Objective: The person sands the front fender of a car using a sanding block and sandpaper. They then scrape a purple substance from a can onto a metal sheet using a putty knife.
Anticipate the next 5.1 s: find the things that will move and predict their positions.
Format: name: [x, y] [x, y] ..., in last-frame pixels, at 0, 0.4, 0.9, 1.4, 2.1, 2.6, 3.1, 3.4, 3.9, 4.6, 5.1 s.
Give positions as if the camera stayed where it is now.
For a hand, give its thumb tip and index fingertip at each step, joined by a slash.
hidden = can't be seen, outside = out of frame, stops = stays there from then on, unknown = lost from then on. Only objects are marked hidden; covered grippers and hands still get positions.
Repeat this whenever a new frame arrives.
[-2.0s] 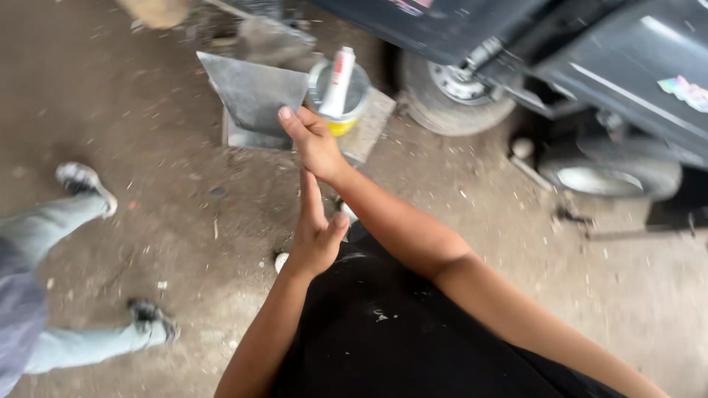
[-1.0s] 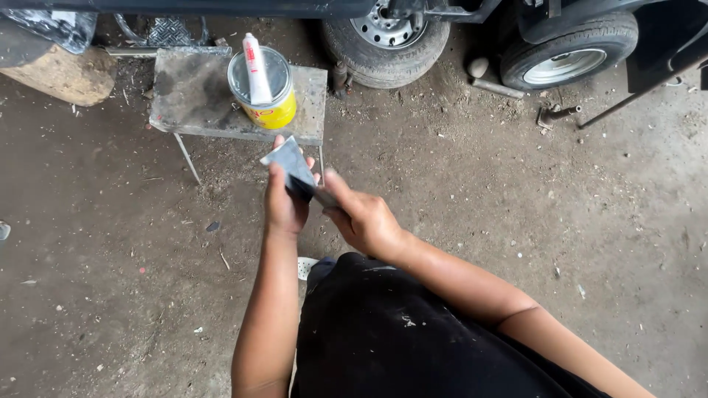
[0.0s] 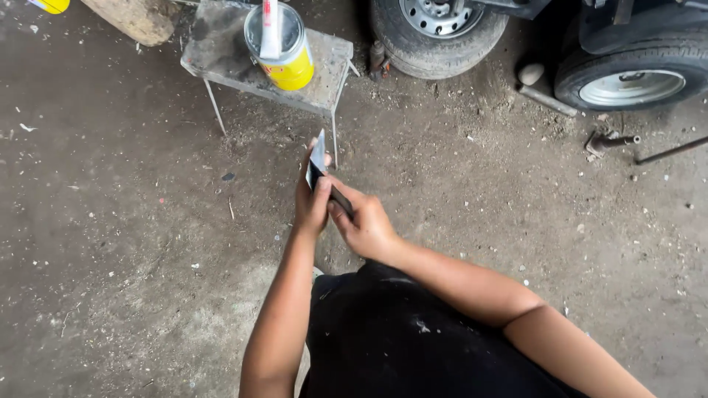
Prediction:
wide metal scraper sheet: [316, 158] [277, 233] [212, 263] [226, 326] [259, 288] [211, 251] [215, 193] [202, 232] [280, 261] [303, 257] [241, 275]
darker metal putty scraper: [340, 200] [304, 186] [258, 273] [246, 342] [227, 309] [212, 282] [200, 226] [200, 263] hidden hidden hidden
left hand: [331, 186]/[320, 150] [282, 233]/[285, 209] [210, 272]/[210, 255] [212, 329]/[204, 309] [214, 314]/[217, 318] [208, 283]/[215, 283] [260, 348]/[234, 316] [238, 313]/[189, 291] [263, 348]/[276, 342] [262, 320]/[247, 296] [190, 292]/[150, 263]
right hand: [340, 194]/[331, 166] [318, 188]/[327, 150] [261, 284]/[252, 270] [241, 336]/[240, 323] [267, 291]/[265, 284] [236, 270]/[212, 255] [246, 210]/[254, 231] [226, 239]/[220, 242] [290, 257]/[287, 259] [308, 260]/[320, 257] [255, 272]/[253, 268]

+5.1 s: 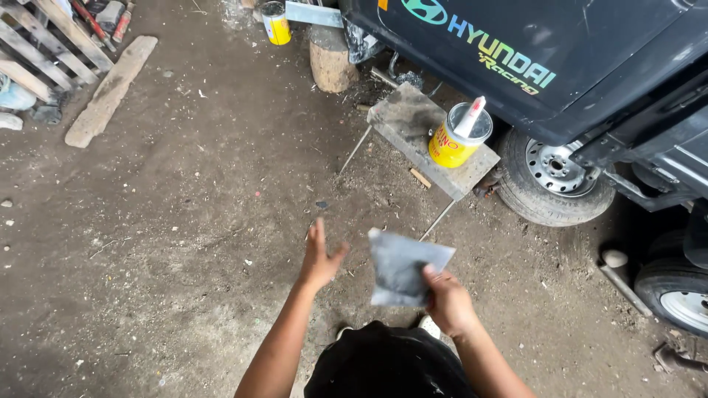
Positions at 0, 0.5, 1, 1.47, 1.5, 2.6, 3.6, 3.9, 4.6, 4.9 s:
wide metal scraper sheet: [405, 265] [408, 198] [418, 236] [425, 221] [426, 220] [446, 149] [440, 82] [424, 110] [482, 139] [483, 145]
darker metal putty scraper: hidden [381, 222] [397, 267] [400, 253] [400, 250] [519, 155] [490, 100] [506, 97] [486, 127] [499, 122]
left hand: [358, 255]/[333, 216] [434, 273]/[421, 237] [377, 218]/[360, 185] [370, 253]/[403, 219] [381, 261]/[406, 223] [453, 161]/[446, 154] [436, 86]/[430, 92] [420, 114]/[412, 113] [465, 116]/[450, 127] [466, 126]/[455, 136]
right hand: [428, 266]/[413, 266] [424, 222]/[416, 227] [442, 244]/[427, 242] [444, 238]/[419, 231] [444, 238]/[420, 231] [533, 161]/[534, 151] [500, 103]/[498, 104] [517, 97]/[513, 96] [473, 109]/[479, 122] [478, 110]/[482, 111]

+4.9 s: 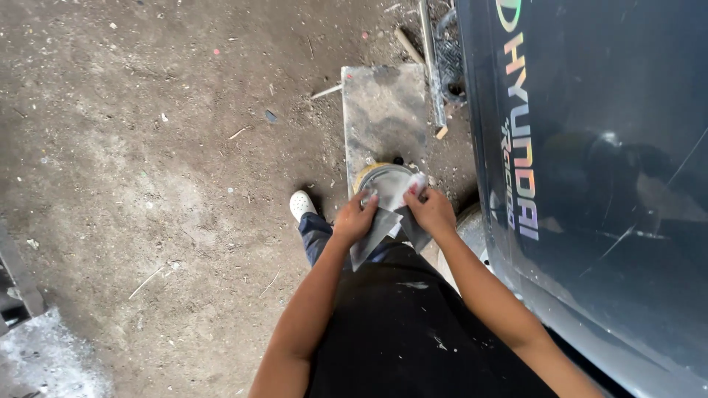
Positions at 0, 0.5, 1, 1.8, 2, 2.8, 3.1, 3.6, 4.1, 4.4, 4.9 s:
wide metal scraper sheet: [374, 234] [380, 240] [380, 235] [379, 227] [379, 226] [375, 221] [369, 234] [341, 147] [347, 108] [340, 115] [327, 118]
darker metal putty scraper: [413, 229] [417, 235] [415, 234] [418, 228] [418, 229] [418, 224] [418, 231] [413, 145] [402, 116] [383, 126] [378, 125]
round metal can lid: [388, 188] [388, 188] [387, 189] [390, 189] [389, 190] [389, 188] [389, 194] [380, 106] [382, 96] [370, 108] [363, 102]
white and red hardener tube: [410, 192] [411, 195] [410, 195] [408, 204] [407, 206] [406, 204] [405, 207] [399, 117] [395, 97] [377, 110] [367, 106]
left hand: [376, 200]/[368, 195] [375, 205]/[355, 193] [371, 200]/[358, 194] [365, 194]/[365, 199] [365, 194]/[365, 198] [363, 191]/[360, 195] [354, 187]/[353, 189] [332, 102]/[341, 107] [344, 76]/[358, 90] [332, 88]/[341, 96] [324, 88]/[330, 100]
right hand: [404, 195]/[418, 196] [408, 199]/[421, 195] [407, 199]/[420, 196] [412, 197]/[422, 197] [412, 198]/[421, 196] [414, 194]/[423, 196] [413, 190]/[421, 195] [408, 107]/[413, 109] [403, 79]/[413, 89] [383, 98]/[390, 108] [379, 97]/[389, 110]

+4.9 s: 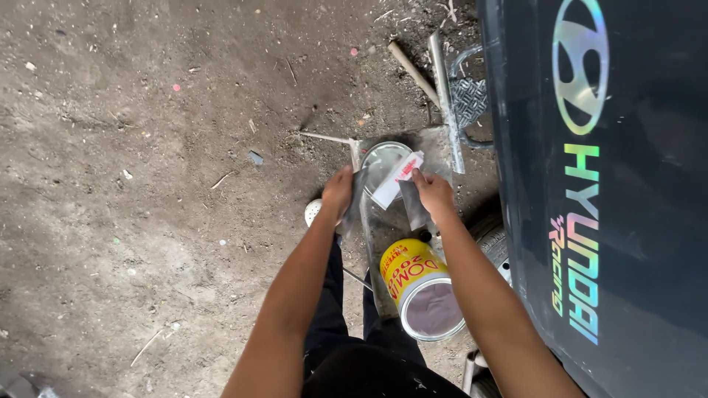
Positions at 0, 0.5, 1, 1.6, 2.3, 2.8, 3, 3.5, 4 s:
wide metal scraper sheet: [352, 201] [282, 315] [299, 375] [293, 386] outside outside outside outside [297, 375]
darker metal putty scraper: [413, 203] [462, 268] [506, 325] [458, 342] outside outside outside outside [423, 366]
left hand: [346, 168]/[351, 174] [267, 300]/[270, 306] [279, 364]/[284, 360] [270, 376]/[278, 365] outside outside outside outside/[241, 391] [265, 380]/[278, 365]
right hand: [413, 174]/[423, 181] [479, 278]/[472, 253] [523, 327]/[513, 305] [482, 349]/[469, 327] outside outside outside outside/[349, 391] [442, 378]/[437, 361]

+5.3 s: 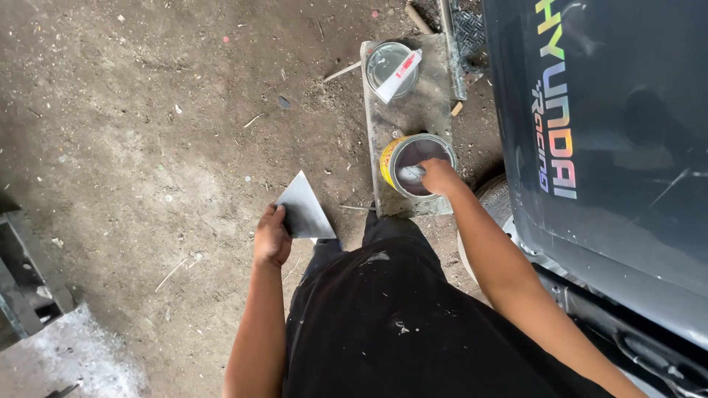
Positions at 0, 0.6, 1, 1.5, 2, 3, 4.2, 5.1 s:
wide metal scraper sheet: [303, 210] [349, 169] [401, 161] [420, 177] [403, 185] [386, 177] [393, 153] [366, 148]
darker metal putty scraper: [412, 174] [453, 184] [506, 214] [455, 225] [449, 190] [444, 179] [444, 170] [383, 185]
left hand: [280, 207]/[287, 203] [332, 161]/[337, 151] [386, 143]/[394, 144] [406, 158]/[423, 156] [389, 162]/[403, 150] [365, 154]/[384, 141] [360, 144]/[375, 130] [355, 160]/[361, 130]
right hand: [424, 179]/[417, 171] [456, 201]/[459, 186] [501, 231]/[510, 212] [449, 244]/[450, 233] [435, 215]/[440, 206] [441, 200]/[444, 191] [448, 197]/[458, 166] [381, 221]/[373, 206]

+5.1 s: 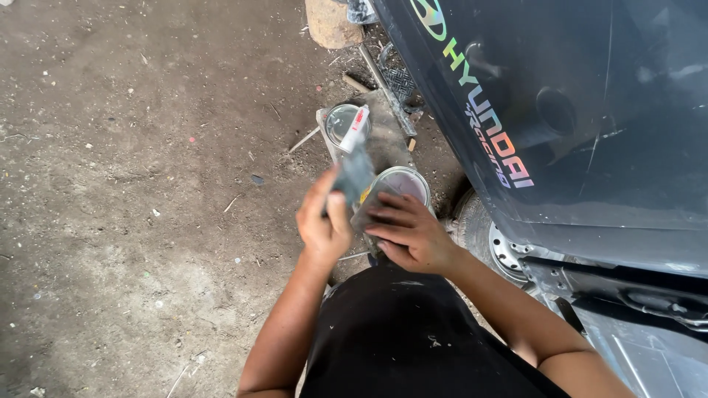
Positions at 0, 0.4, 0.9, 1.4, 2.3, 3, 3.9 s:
wide metal scraper sheet: [353, 180] [352, 192] [311, 207] [300, 234] [354, 193] [415, 207] [381, 201]
darker metal putty scraper: [374, 210] [390, 198] [398, 193] [413, 195] [449, 200] [451, 216] [469, 195]
left hand: [347, 191]/[345, 167] [323, 183]/[330, 168] [279, 202]/[293, 189] [270, 228]/[285, 215] [331, 183]/[340, 177] [400, 187]/[412, 181] [353, 186]/[367, 176]
right hand: [382, 241]/[371, 230] [399, 224]/[389, 201] [400, 193]/[392, 187] [389, 198]/[385, 195] [452, 212]/[447, 195] [449, 239]/[451, 232] [462, 222]/[471, 195]

